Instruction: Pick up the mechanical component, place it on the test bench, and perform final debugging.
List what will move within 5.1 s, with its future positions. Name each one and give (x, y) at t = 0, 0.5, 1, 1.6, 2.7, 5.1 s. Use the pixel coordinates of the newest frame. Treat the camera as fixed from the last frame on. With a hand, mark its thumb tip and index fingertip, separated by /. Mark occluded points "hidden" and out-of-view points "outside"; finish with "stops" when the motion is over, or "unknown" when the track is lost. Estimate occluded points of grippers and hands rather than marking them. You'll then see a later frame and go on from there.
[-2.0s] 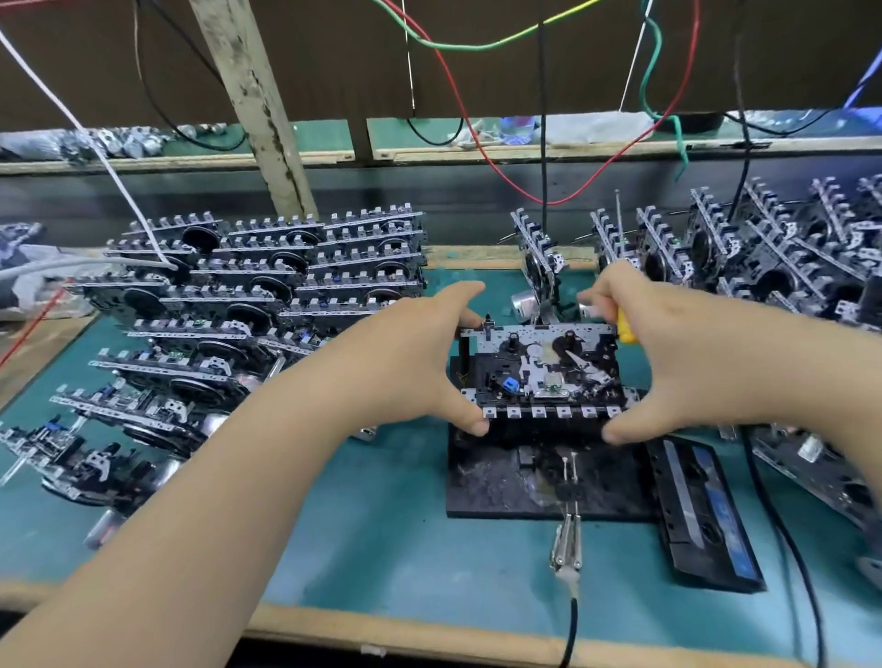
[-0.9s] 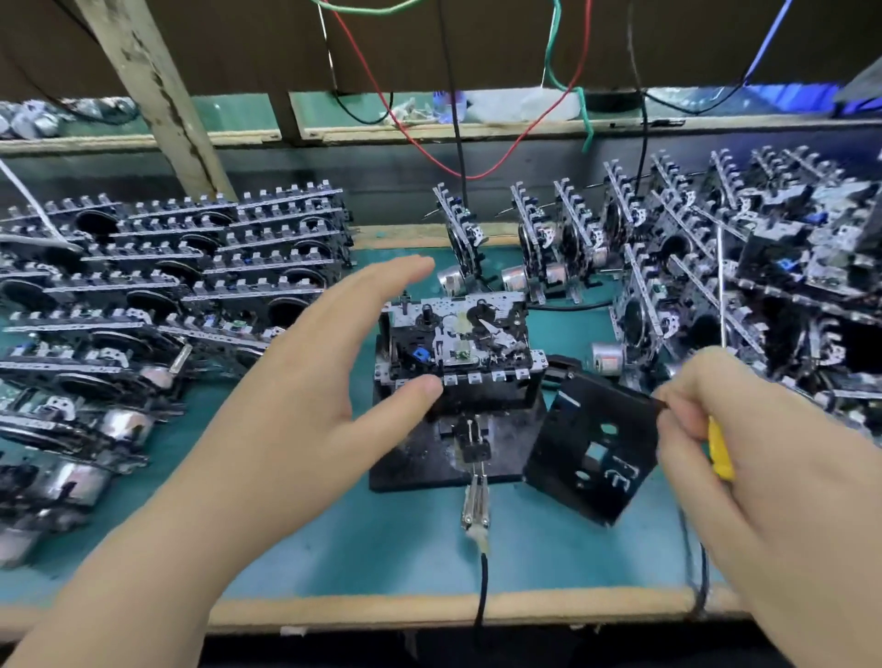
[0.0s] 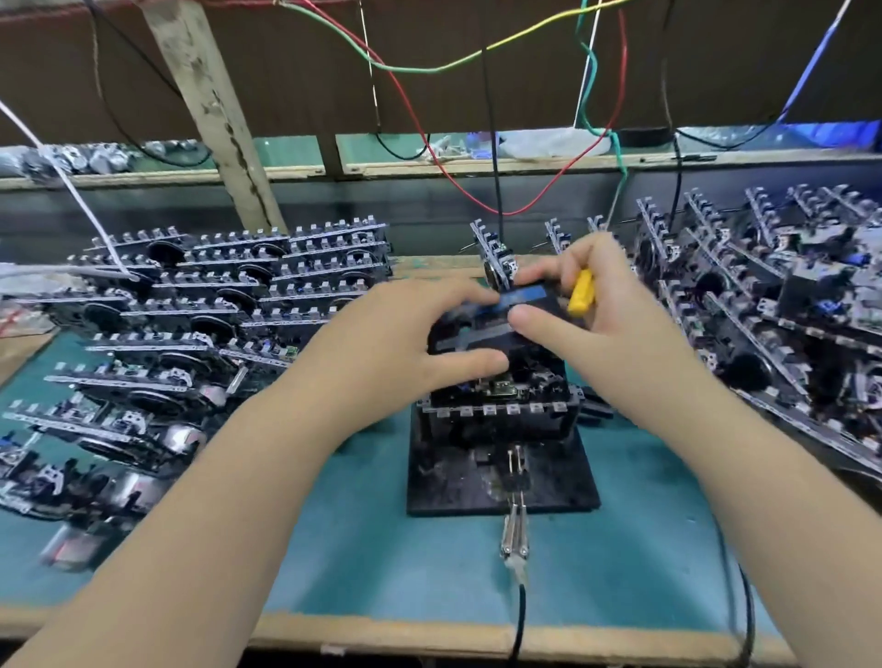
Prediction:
black cassette tape: (499, 320) (500, 344) stops
yellow-handled screwdriver: (583, 291) (579, 322) (584, 327) (581, 320) (586, 318) hidden
left hand: (508, 358)/(502, 297) (487, 416)/(506, 321) (485, 410)/(490, 338) (507, 502)/(501, 376) (478, 451)/(492, 366) unknown
right hand: (512, 312)/(561, 293) (534, 334)/(560, 324) (542, 329)/(563, 329) (536, 338)/(559, 324) (553, 421)/(576, 324) unknown

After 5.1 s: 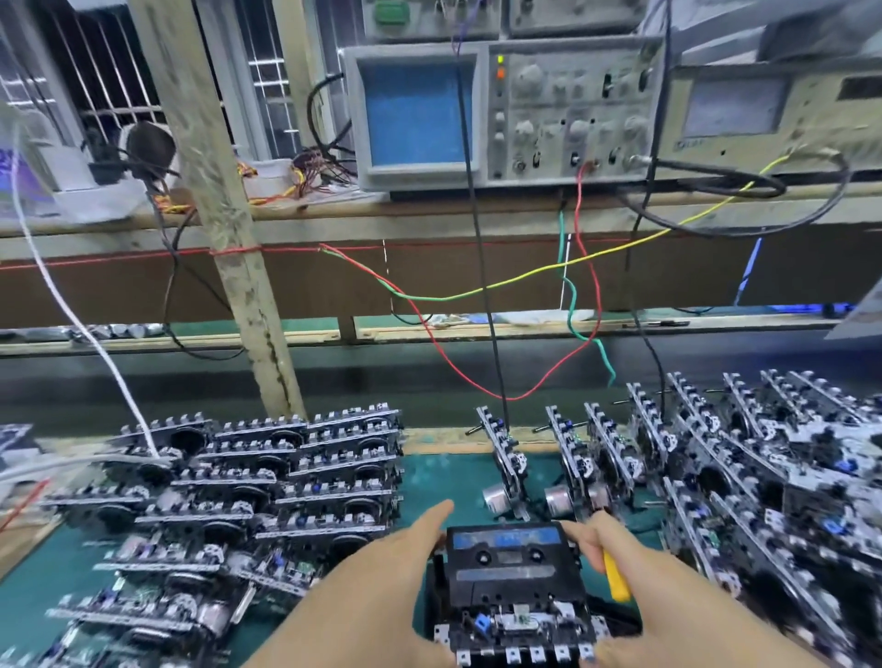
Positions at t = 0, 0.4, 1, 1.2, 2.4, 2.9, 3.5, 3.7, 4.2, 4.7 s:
black cassette tape: (507, 562) (507, 562) (515, 561) (494, 526) (510, 548) (514, 562) (518, 560) (511, 563) (518, 568) (518, 568)
yellow-handled screwdriver: hidden (612, 570) (624, 545) (596, 498) (627, 547) (618, 535) (618, 550) (618, 552) (626, 584) (616, 598)

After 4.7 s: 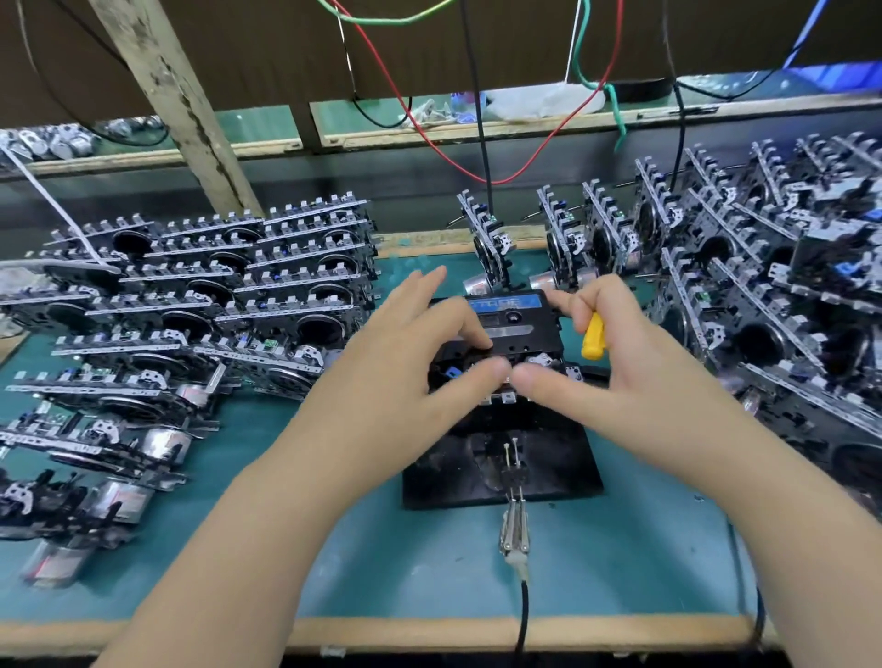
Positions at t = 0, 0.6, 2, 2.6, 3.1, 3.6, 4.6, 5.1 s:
black cassette tape: (498, 326) (481, 283) (484, 325) stops
yellow-handled screwdriver: (595, 335) (585, 268) (595, 308) (594, 321) (619, 397) (660, 422) (696, 415) (706, 430)
metal test clips with black cable: (514, 528) (514, 528) (514, 521) (507, 474) (502, 437) (499, 433) (505, 438) (509, 441)
left hand: (510, 369)/(492, 351) (454, 284)/(463, 250) (532, 478)/(494, 360) (453, 384)/(458, 321) (528, 440)/(493, 352) (532, 450)/(489, 350) (540, 450)/(488, 344) (541, 453)/(493, 354)
right hand: (511, 377)/(578, 336) (490, 342)/(563, 273) (535, 320)/(574, 310) (530, 344)/(560, 335) (568, 378)/(557, 347) (596, 411)/(613, 378) (666, 393)/(659, 381) (650, 397)/(638, 391)

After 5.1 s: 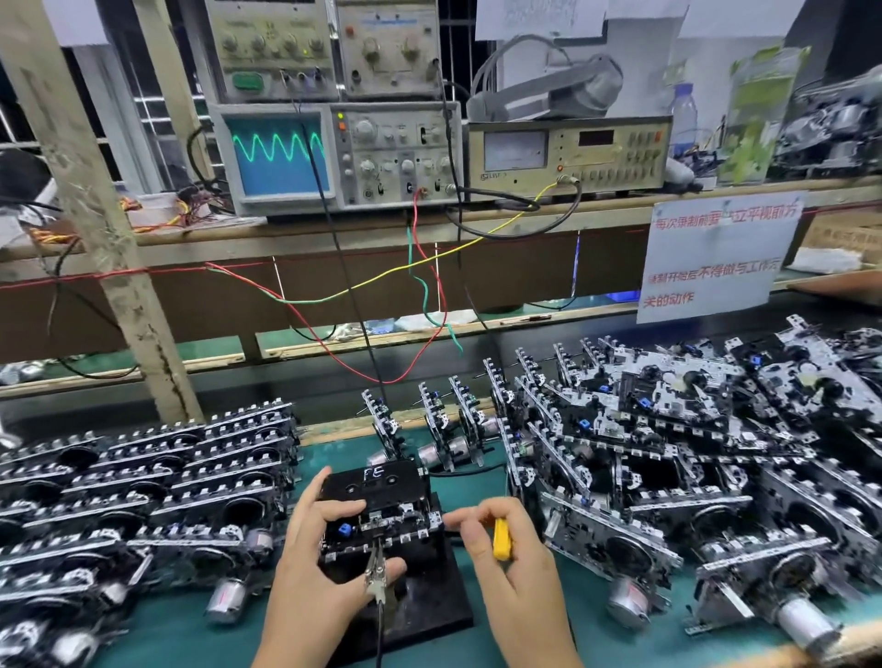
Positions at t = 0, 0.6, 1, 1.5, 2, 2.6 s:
black cassette tape: (373, 488) (373, 488) (373, 488) (373, 488) (373, 488) (401, 468)
yellow-handled screwdriver: (502, 537) (493, 534) (487, 534) (455, 506) (457, 502) (465, 487)
metal test clips with black cable: (376, 570) (376, 569) (376, 569) (377, 568) (386, 653) (386, 653)
left hand: (408, 582)/(372, 508) (408, 583)/(372, 508) (407, 583)/(373, 511) (408, 575)/(371, 510) (372, 510)/(365, 512) (401, 506)/(393, 468)
right hand: (464, 519)/(461, 518) (450, 550)/(465, 520) (439, 559)/(455, 521) (398, 556)/(430, 500) (402, 537)/(445, 506) (390, 515)/(447, 482)

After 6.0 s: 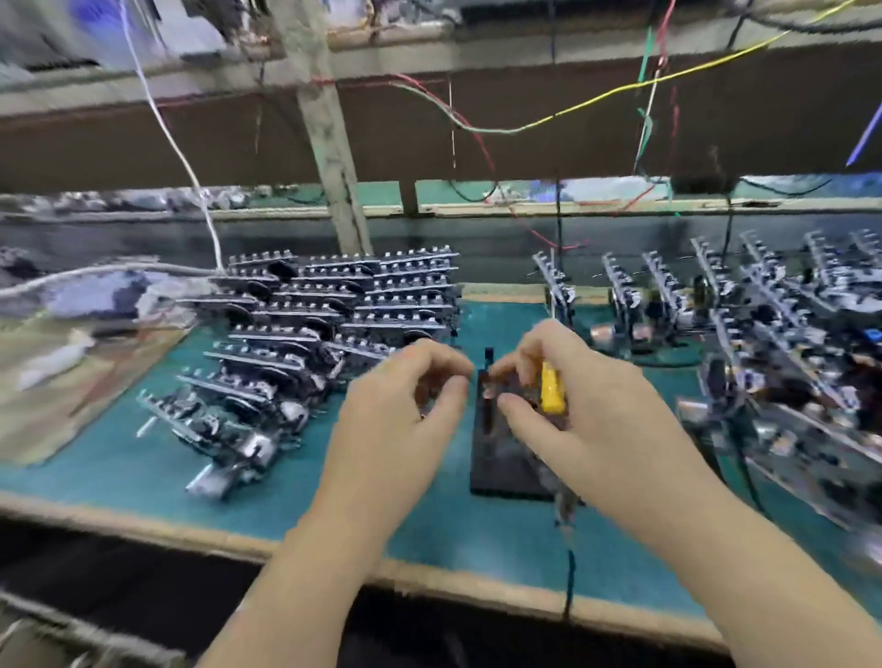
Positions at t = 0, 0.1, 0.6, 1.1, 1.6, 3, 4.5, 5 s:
black cassette tape: hidden (643, 461) (643, 461) (643, 461) (643, 461) (691, 499) (552, 353) (556, 351)
yellow-handled screwdriver: (551, 383) (480, 362) (468, 320) (583, 302) (591, 342) (736, 516) (628, 322) (633, 338)
cassette deck mechanism: (369, 355) (397, 376) (422, 374) (531, 322) (540, 375) (559, 386) stops
left hand: (463, 384)/(476, 376) (378, 367)/(389, 348) (381, 347)/(406, 341) (473, 357)/(481, 254) (506, 413)/(504, 301) (512, 416)/(522, 327) (528, 352)/(540, 337) (535, 403)/(559, 305)
right hand: (497, 404)/(531, 393) (439, 388)/(457, 366) (406, 384)/(448, 330) (544, 377)/(568, 312) (572, 419)/(568, 351) (672, 551)/(713, 512) (591, 346)/(612, 333) (591, 344)/(610, 340)

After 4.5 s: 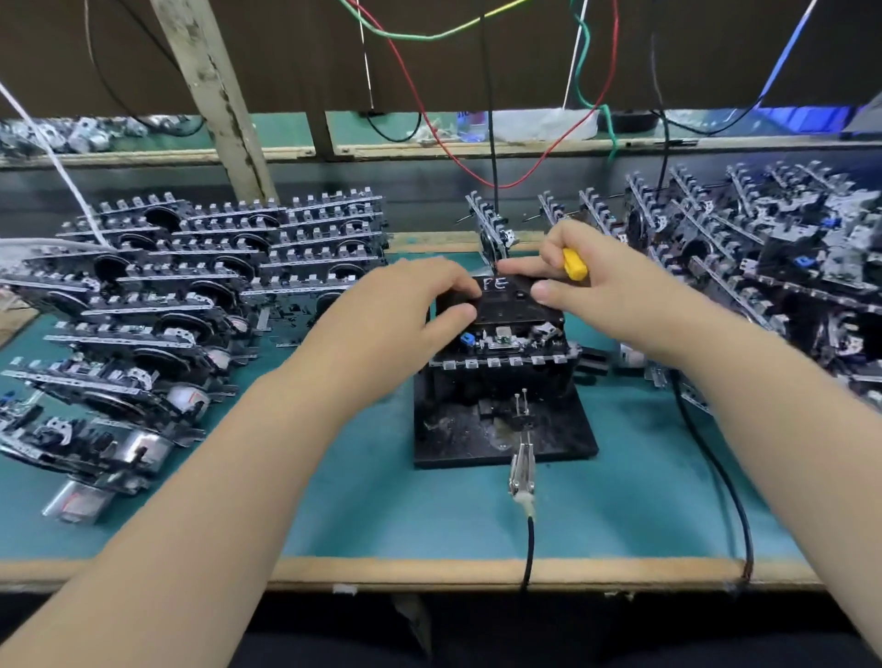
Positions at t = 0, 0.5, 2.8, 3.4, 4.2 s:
yellow-handled screwdriver: (575, 263) (580, 280) (629, 367) stops
metal test clips with black cable: (522, 470) (522, 470) (513, 389) stops
left hand: (468, 304)/(481, 286) (480, 361)/(500, 247) (541, 406)/(512, 310) (535, 399)/(521, 315) (542, 395)/(531, 312)
right hand: (536, 293)/(559, 276) (535, 290)/(556, 284) (572, 368)/(591, 342) (569, 366)/(585, 323) (569, 369)/(593, 339)

